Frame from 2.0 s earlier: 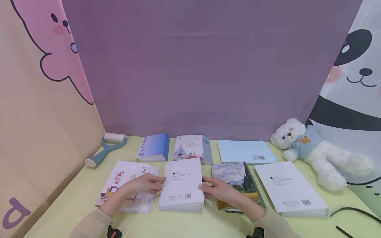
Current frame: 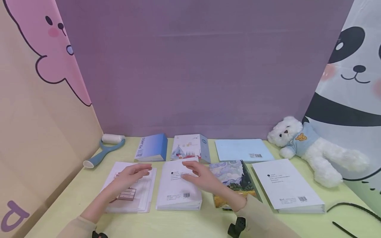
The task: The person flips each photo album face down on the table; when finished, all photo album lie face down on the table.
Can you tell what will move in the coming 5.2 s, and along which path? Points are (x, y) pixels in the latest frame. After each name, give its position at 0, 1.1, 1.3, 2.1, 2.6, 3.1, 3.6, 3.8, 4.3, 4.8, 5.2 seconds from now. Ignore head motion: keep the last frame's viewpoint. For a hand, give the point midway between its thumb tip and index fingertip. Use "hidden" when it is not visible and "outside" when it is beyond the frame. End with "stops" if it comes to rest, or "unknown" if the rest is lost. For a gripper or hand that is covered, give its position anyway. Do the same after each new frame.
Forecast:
pink illustrated photo album with peach spine: (127, 186) (127, 186) (127, 186) (125, 186) (124, 181) (122, 178) (121, 175) (122, 175) (127, 174) (130, 175) (132, 175)
left hand: (159, 167) (118, 164) (117, 169) (123, 178) (123, 171) (123, 163) (125, 162) (124, 161) (131, 158) (134, 160) (136, 161)
right hand: (190, 167) (145, 176) (142, 180) (145, 190) (143, 185) (138, 181) (135, 180) (136, 179) (141, 171) (144, 169) (147, 167)

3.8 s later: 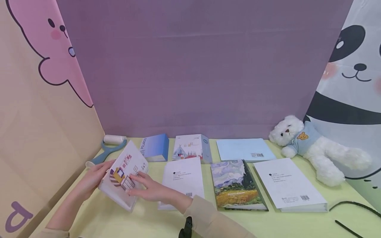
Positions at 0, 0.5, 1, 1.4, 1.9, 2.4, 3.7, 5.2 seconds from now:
pink illustrated photo album with peach spine: (124, 175) (129, 175) (132, 175) (134, 176) (136, 175) (139, 176) (134, 185) (131, 186)
left hand: (126, 161) (133, 159) (137, 160) (139, 161) (141, 165) (145, 167) (141, 179) (140, 182)
right hand: (139, 180) (144, 171) (147, 170) (149, 167) (152, 164) (157, 164) (156, 178) (149, 186)

